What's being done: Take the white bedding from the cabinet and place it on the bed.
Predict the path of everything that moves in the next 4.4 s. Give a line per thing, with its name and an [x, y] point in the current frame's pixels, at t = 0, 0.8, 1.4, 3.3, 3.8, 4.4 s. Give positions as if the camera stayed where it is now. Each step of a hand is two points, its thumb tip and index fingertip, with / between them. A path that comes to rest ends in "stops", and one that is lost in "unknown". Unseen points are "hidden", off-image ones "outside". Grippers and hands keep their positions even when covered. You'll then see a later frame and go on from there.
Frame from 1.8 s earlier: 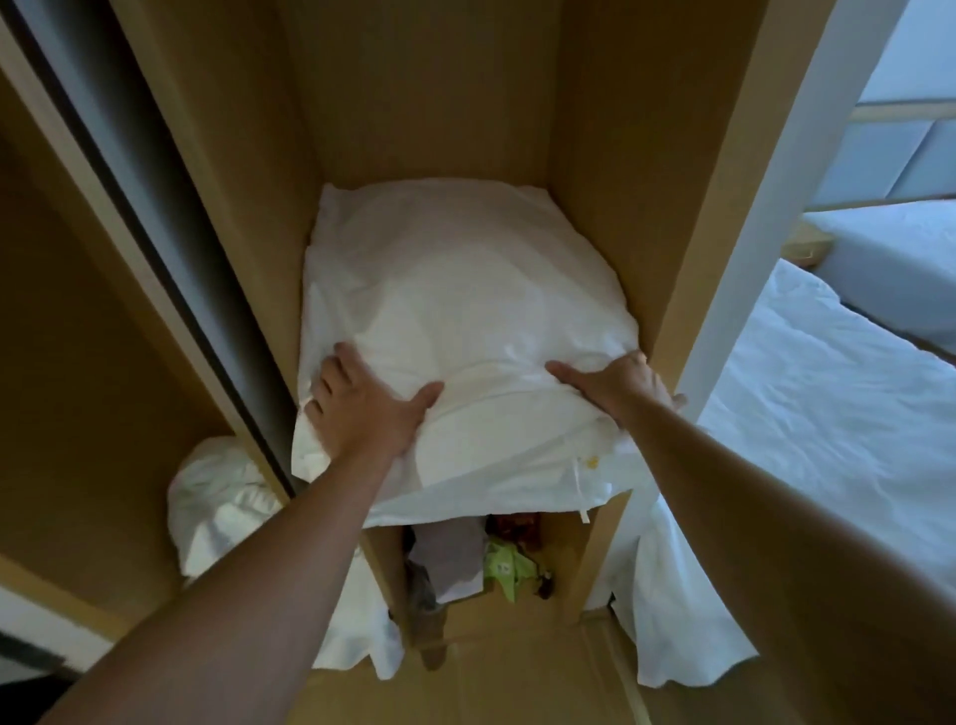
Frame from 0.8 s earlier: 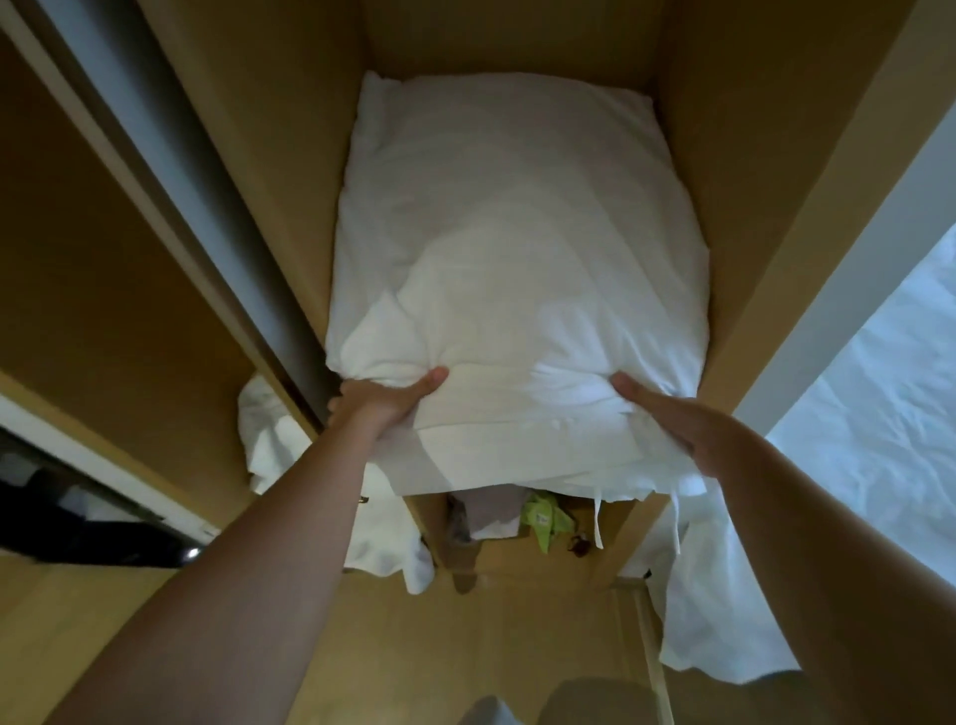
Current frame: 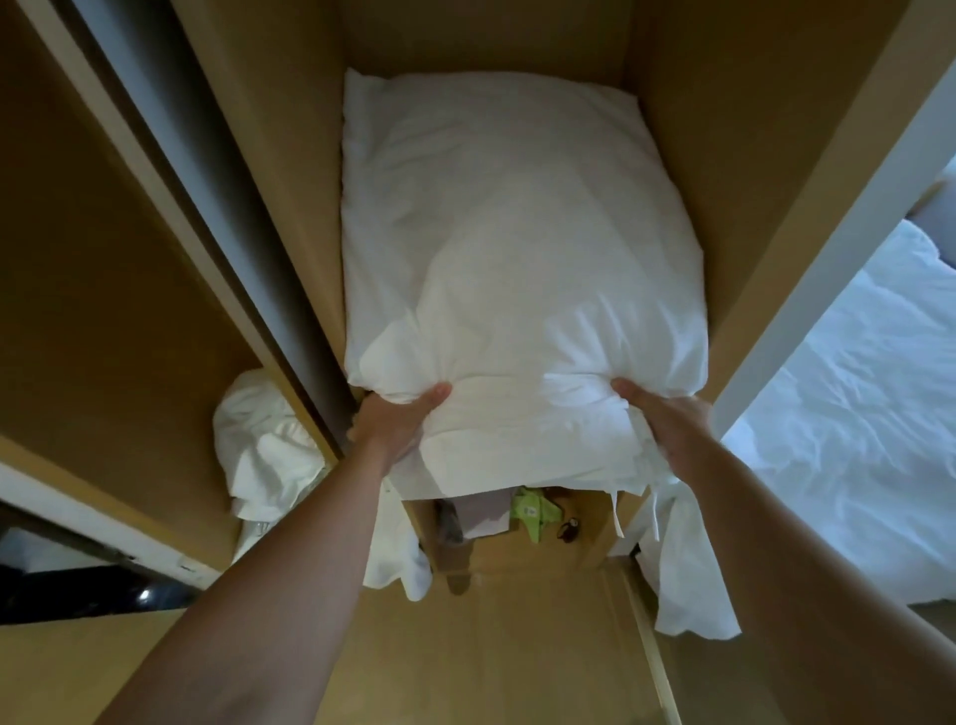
folded white duvet cover: [520, 284] [515, 311] [514, 307] outside hidden hidden
left hand: [450, 377]/[399, 392] [434, 413]/[363, 417] [429, 404]/[396, 407] outside outside outside
right hand: [612, 382]/[649, 395] [610, 425]/[655, 440] [606, 421]/[649, 441] unknown

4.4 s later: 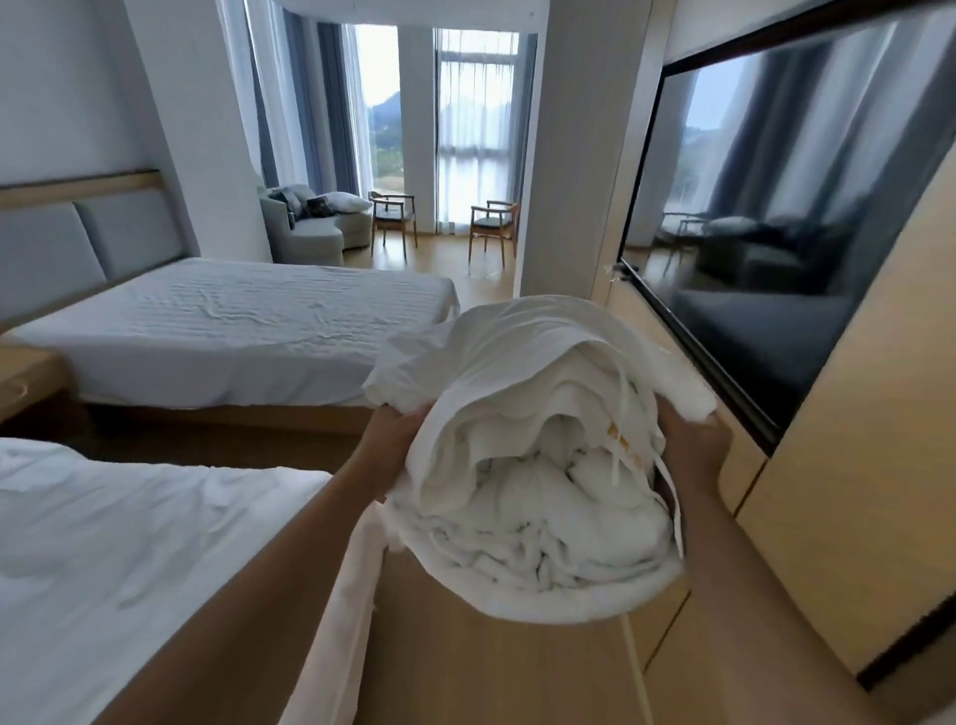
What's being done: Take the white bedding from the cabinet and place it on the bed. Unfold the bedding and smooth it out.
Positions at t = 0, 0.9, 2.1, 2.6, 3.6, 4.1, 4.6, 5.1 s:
folded white duvet cover: [535, 351] [395, 253] [294, 299] [290, 290] [253, 268] [170, 286] [152, 325] [150, 319]
white quilted duvet: [530, 531] [419, 354] [281, 382] [343, 329] [343, 329] [343, 329] [343, 329] [247, 249]
left hand: [446, 407]/[441, 391] [353, 234]/[352, 242] [238, 266]/[237, 282] [237, 243]/[233, 253] [203, 221]/[202, 217] [129, 231]/[126, 230] [129, 288]/[134, 293] [209, 251]/[218, 257]
right hand: [646, 398]/[661, 397] [424, 227]/[432, 231] [287, 275]/[297, 284] [289, 245]/[298, 257] [227, 227]/[227, 227] [158, 240]/[161, 237] [151, 297]/[157, 304] [228, 265]/[247, 250]

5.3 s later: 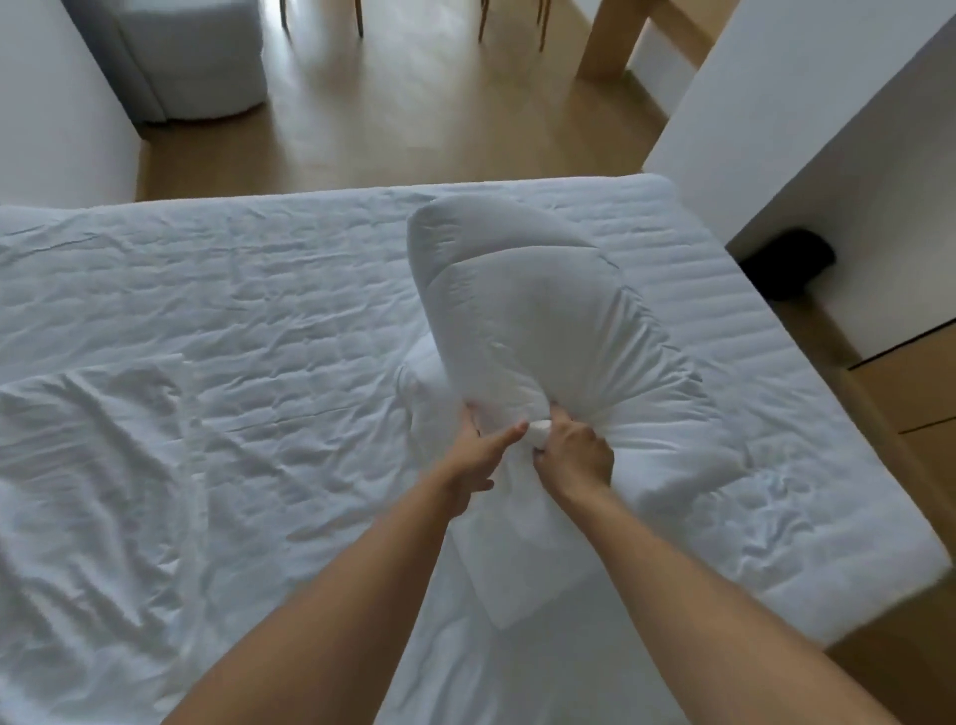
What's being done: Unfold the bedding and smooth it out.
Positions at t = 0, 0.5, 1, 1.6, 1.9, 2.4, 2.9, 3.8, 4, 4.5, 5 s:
white quilted duvet: [560, 381] [704, 360] [679, 359] [635, 400] [438, 491] [426, 420] [426, 420] [788, 314] [783, 311] outside outside
left hand: [533, 421]/[475, 398] [711, 472]/[664, 413] [661, 512]/[641, 447] [504, 465]/[460, 434] [89, 579]/[28, 506] [417, 694]/[420, 719] [781, 570]/[796, 581] [810, 352]/[732, 368] [823, 352]/[798, 355] outside outside
right hand: [545, 444]/[554, 398] [822, 356]/[844, 319] [700, 432]/[726, 423] [578, 465]/[593, 427] [275, 708]/[309, 584] [531, 612]/[530, 611] outside [899, 386]/[910, 329] [864, 368]/[850, 331] outside outside/[933, 276]

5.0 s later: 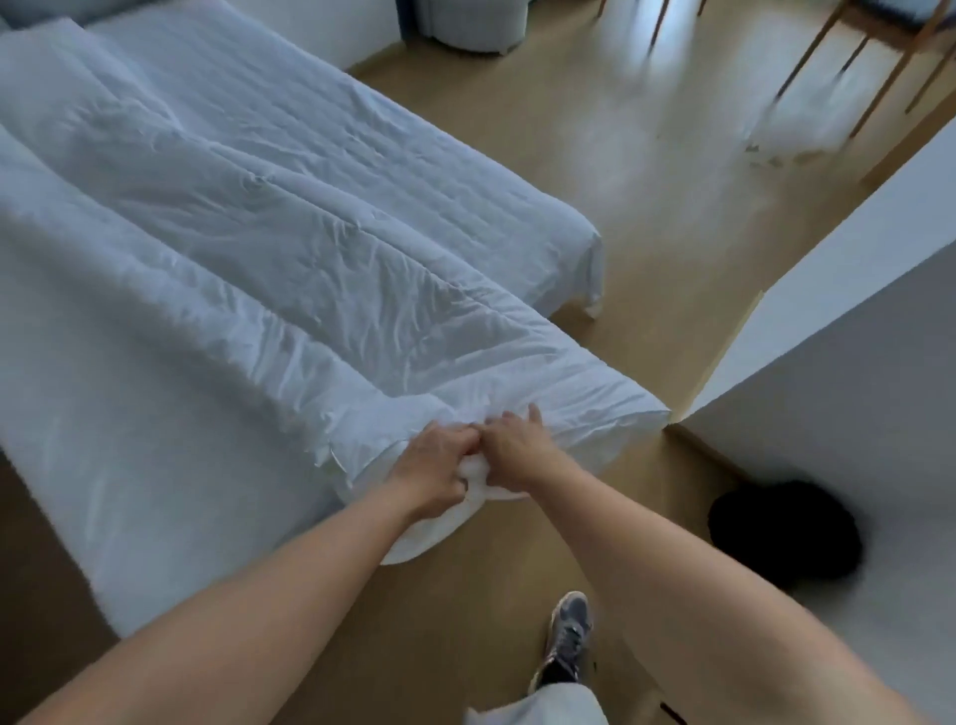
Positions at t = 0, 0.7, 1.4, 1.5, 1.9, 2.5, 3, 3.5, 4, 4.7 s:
white quilted duvet: [314, 277] [335, 215] [376, 146] [394, 125] [447, 94] [436, 130] [408, 113] [328, 87] [311, 43] [228, 49]
left hand: [461, 477]/[472, 461] [431, 289]/[425, 278] [477, 69]/[430, 143] [511, 61]/[463, 115] [562, 60]/[554, 76] [568, 84]/[568, 94] [471, 65]/[454, 74] [360, 22]/[357, 62] [351, 5]/outside outside/[219, 1]
right hand: [486, 463]/[475, 430] [486, 234]/[467, 301] [521, 129]/[524, 136] [548, 107]/[554, 114] [601, 87]/[611, 88] [523, 92]/[528, 94] [494, 56]/[492, 63] [392, 35]/[397, 40] outside outside

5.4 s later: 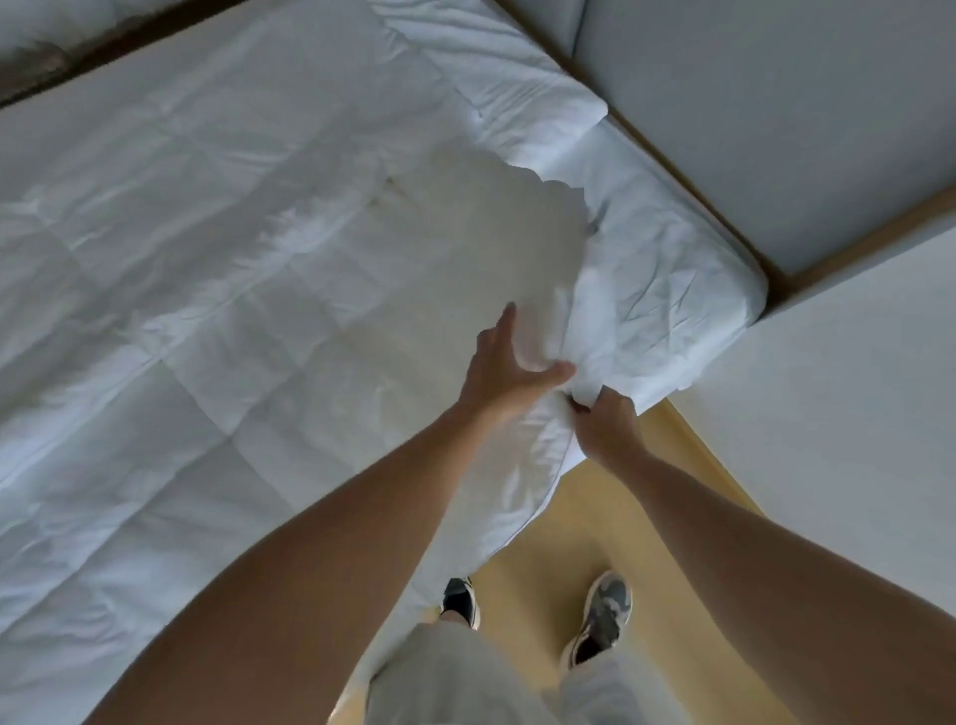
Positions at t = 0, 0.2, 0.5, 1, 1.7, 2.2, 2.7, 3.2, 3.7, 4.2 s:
white quilted duvet: [239, 329] [318, 322] [392, 332] [376, 362] [352, 398] [273, 469] [13, 642] stops
left hand: [569, 364]/[509, 310] [624, 345]/[620, 331] [655, 368]/[653, 370] [594, 409]/[549, 369] [526, 460]/[461, 428] [437, 566]/[385, 537] outside unknown
right hand: [573, 398]/[578, 410] [604, 404]/[597, 408] [665, 350]/[670, 359] [709, 361]/[731, 344] [565, 424]/[564, 342] [447, 547]/[421, 467] [349, 587]/[340, 581] outside unknown

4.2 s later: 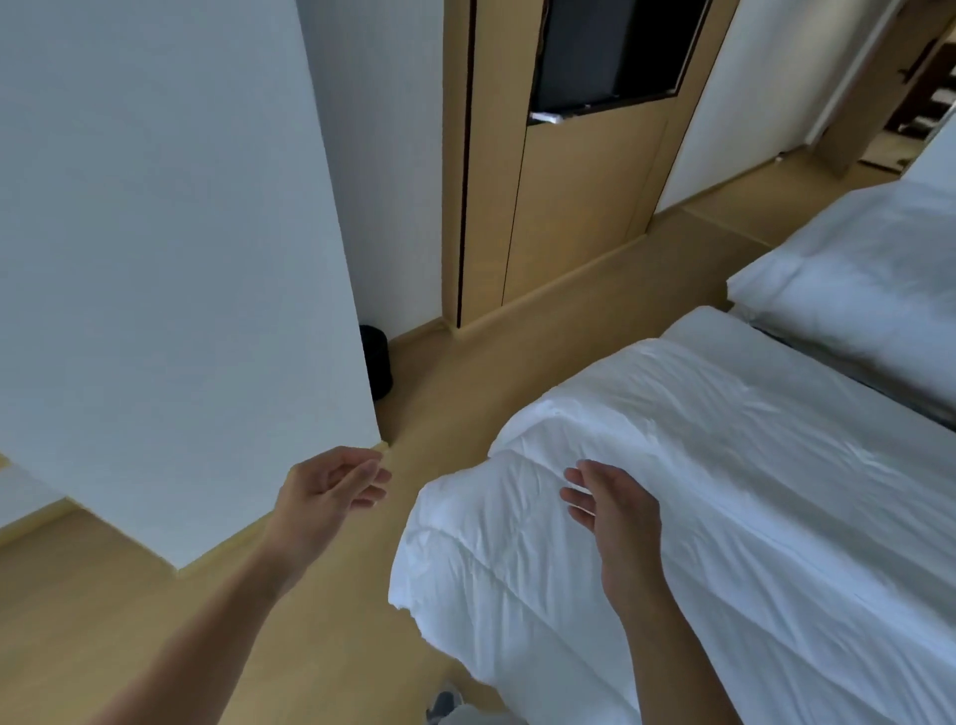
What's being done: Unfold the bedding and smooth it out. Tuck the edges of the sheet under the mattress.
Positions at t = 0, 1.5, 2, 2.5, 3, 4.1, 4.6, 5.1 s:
white quilted duvet: [717, 538] [739, 680] [687, 625] [711, 553] [733, 527] [718, 530] [750, 537] [839, 589]
left hand: [370, 468]/[382, 466] [659, 345]/[665, 353] [737, 345]/[731, 346] [760, 332]/[766, 339] [752, 303]/[753, 308] [861, 356]/[868, 377] [955, 407]/outside outside
right hand: [588, 469]/[575, 470] [655, 372]/[664, 397] [620, 336]/[617, 348] [683, 296]/[681, 314] [703, 283]/[702, 298] [808, 335]/[799, 339] [897, 391]/[886, 385] outside

